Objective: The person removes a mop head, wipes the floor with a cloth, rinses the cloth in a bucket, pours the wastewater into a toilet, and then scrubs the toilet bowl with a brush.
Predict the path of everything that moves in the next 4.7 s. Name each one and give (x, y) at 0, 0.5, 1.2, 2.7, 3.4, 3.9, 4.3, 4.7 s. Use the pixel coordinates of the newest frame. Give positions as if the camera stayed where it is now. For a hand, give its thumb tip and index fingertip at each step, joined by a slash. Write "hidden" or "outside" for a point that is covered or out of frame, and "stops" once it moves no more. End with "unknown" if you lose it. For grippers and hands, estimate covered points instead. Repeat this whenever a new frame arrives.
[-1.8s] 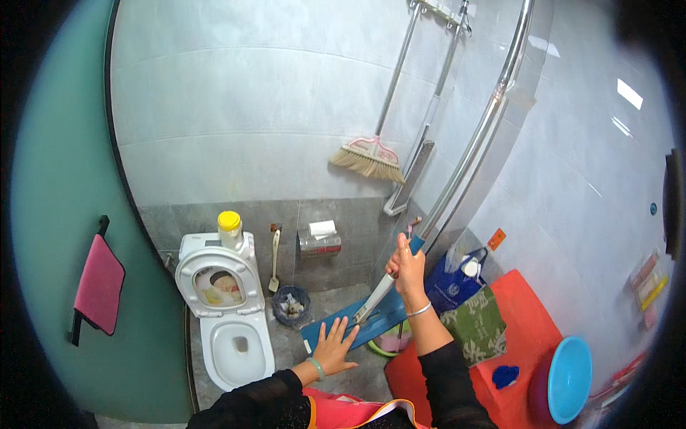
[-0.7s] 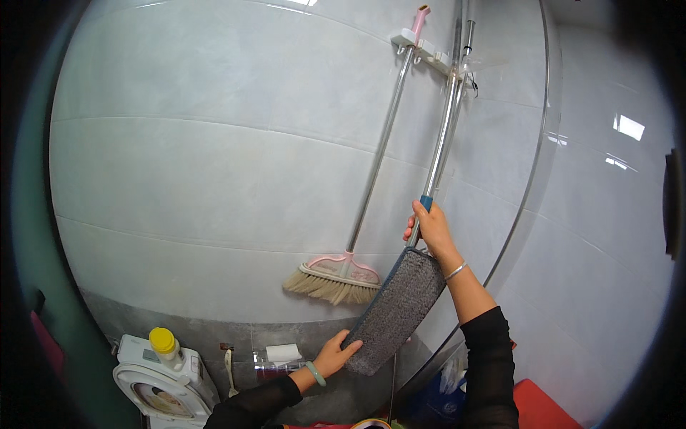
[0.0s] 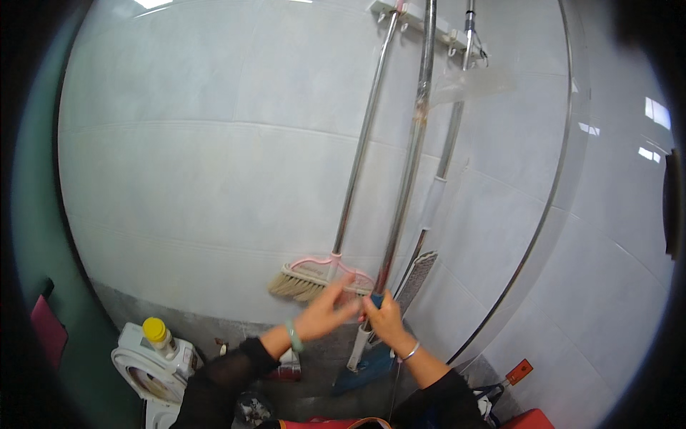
flat mop with blue head and steel handle: (376, 301) (264, 353) (218, 377) (209, 385) (249, 390) (349, 354) (405, 302) (423, 249)
clear plastic film strip: (469, 86) (343, 179) (327, 223) (244, 392) hidden hidden hidden hidden
left hand: (353, 308)/(351, 276) (295, 228)/(300, 229) (207, 253)/(238, 244) (206, 342)/(212, 347) (252, 317)/(262, 308) (302, 417)/(306, 390) (343, 385)/(348, 369) (351, 357)/(349, 351)
right hand: (363, 299)/(370, 300) (334, 260)/(347, 222) (341, 220)/(331, 222) (247, 393)/(253, 386) (248, 388)/(251, 392) (350, 311)/(355, 332) (400, 247)/(401, 274) (435, 181)/(429, 206)

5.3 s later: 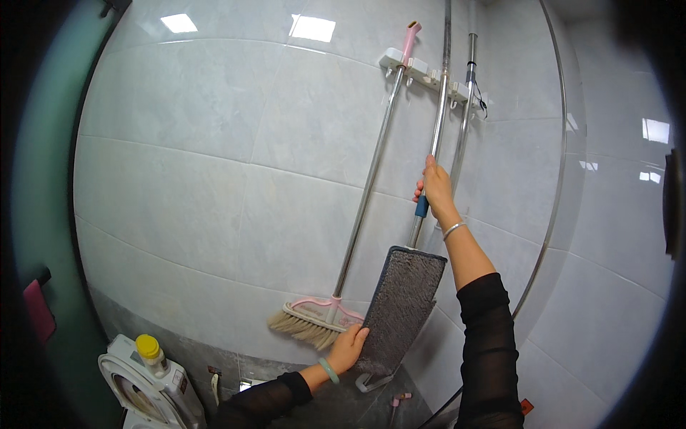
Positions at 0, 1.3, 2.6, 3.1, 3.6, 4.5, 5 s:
flat mop with blue head and steel handle: (422, 206) (406, 184) (408, 186) (393, 293) (370, 330) (370, 330) hidden
left hand: (366, 330)/(362, 334) (366, 297)/(363, 298) (365, 310)/(361, 283) (351, 335)/(351, 311) (312, 389)/(318, 368) outside unknown
right hand: (431, 155)/(424, 174) (409, 139)/(407, 155) (410, 145)/(418, 127) unknown

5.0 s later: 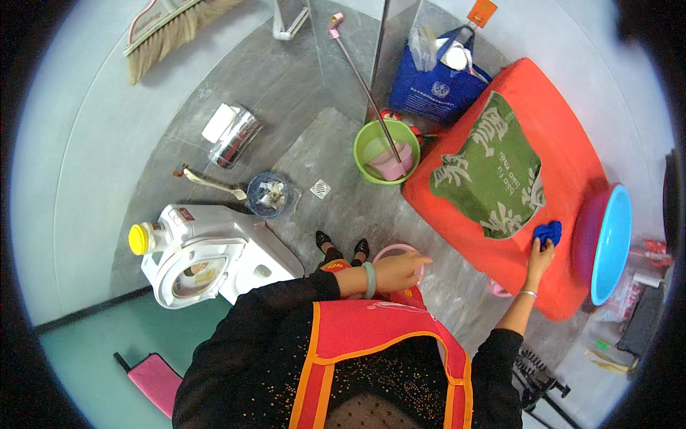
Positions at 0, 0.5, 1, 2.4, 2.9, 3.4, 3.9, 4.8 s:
blue cloth: (548, 233) (524, 242) (353, 226) (329, 182) (334, 180) (333, 164) (338, 124) (304, 146)
left hand: (418, 280)/(429, 263) (406, 243)/(408, 206) (346, 242)/(339, 229) (318, 203)/(317, 196) (330, 200)/(325, 198) (327, 186)/(326, 179) (339, 145)/(336, 137) (319, 170)/(308, 161)
right hand: (544, 242)/(547, 241) (567, 258)/(565, 248) (370, 216)/(366, 215) (344, 173)/(341, 172) (350, 166)/(348, 165) (354, 153)/(351, 152) (339, 111)/(340, 103) (297, 151)/(294, 144)

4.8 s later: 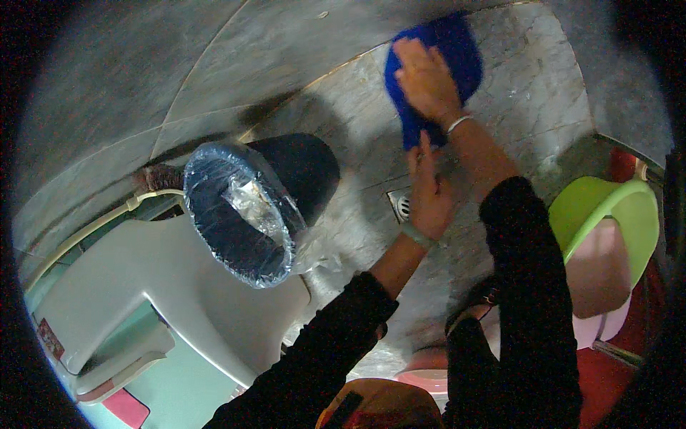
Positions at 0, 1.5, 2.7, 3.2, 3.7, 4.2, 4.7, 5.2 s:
blue cloth: (434, 73) (346, 250) (394, 263) (386, 229) (491, 292) (376, 279) (365, 281) (373, 310)
left hand: (440, 177)/(422, 131) (336, 295)/(327, 277) (376, 319)/(374, 303) (394, 290)/(390, 271) (455, 328)/(459, 311) (371, 326)/(371, 313) (363, 327)/(366, 314) (379, 351)/(381, 339)
right hand: (403, 69)/(402, 42) (327, 246)/(316, 227) (378, 274)/(369, 257) (383, 238)/(370, 221) (494, 279)/(510, 269) (372, 273)/(370, 256) (366, 276)/(357, 259) (374, 309)/(367, 297)

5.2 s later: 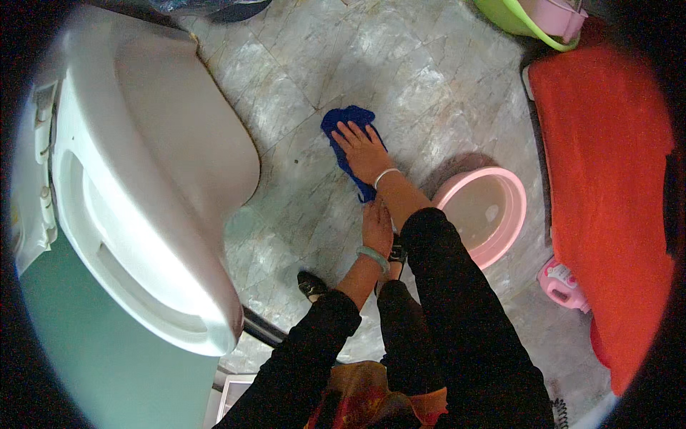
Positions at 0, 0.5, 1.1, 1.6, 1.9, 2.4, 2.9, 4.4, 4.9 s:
blue cloth: (353, 145) (446, 122) (420, 65) (317, 156) (328, 163) (439, 131) (368, 187) (443, 109) (310, 196)
left hand: (386, 209)/(381, 196) (429, 167)/(427, 151) (412, 120)/(407, 105) (331, 207)/(319, 195) (334, 193)/(316, 180) (404, 156)/(408, 146) (343, 215)/(344, 211) (428, 113)/(432, 107) (294, 211)/(292, 205)
right hand: (352, 151)/(337, 132) (457, 119)/(468, 108) (416, 54)/(414, 38) (306, 164)/(292, 153) (325, 172)/(318, 167) (431, 131)/(443, 126) (356, 201)/(360, 191) (459, 93)/(468, 88) (310, 195)/(307, 183)

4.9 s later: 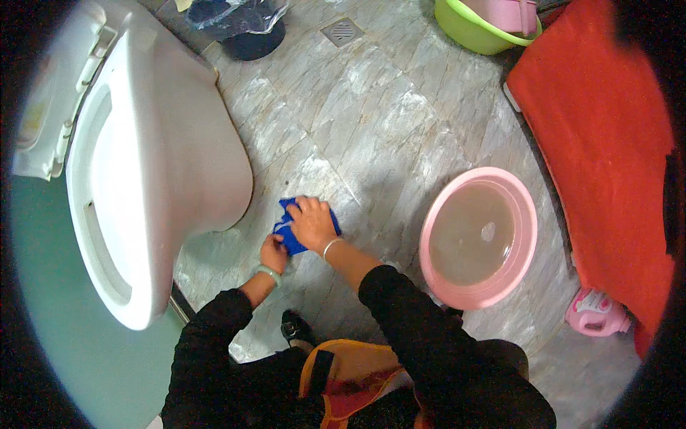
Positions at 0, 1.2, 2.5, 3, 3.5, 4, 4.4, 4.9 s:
blue cloth: (303, 225) (439, 152) (383, 194) (479, 230) (469, 229) (530, 252) (531, 240) (489, 227)
left hand: (288, 244)/(286, 237) (418, 147)/(422, 141) (399, 207)/(395, 200) (461, 243)/(468, 233) (455, 244)/(454, 241) (543, 246)/(537, 239) (551, 227)/(545, 217) (466, 228)/(475, 223)
right hand: (301, 218)/(299, 206) (445, 146)/(447, 131) (395, 199)/(392, 190) (492, 243)/(489, 217) (484, 239)/(481, 235) (529, 249)/(530, 239) (558, 233)/(551, 231) (498, 245)/(496, 238)

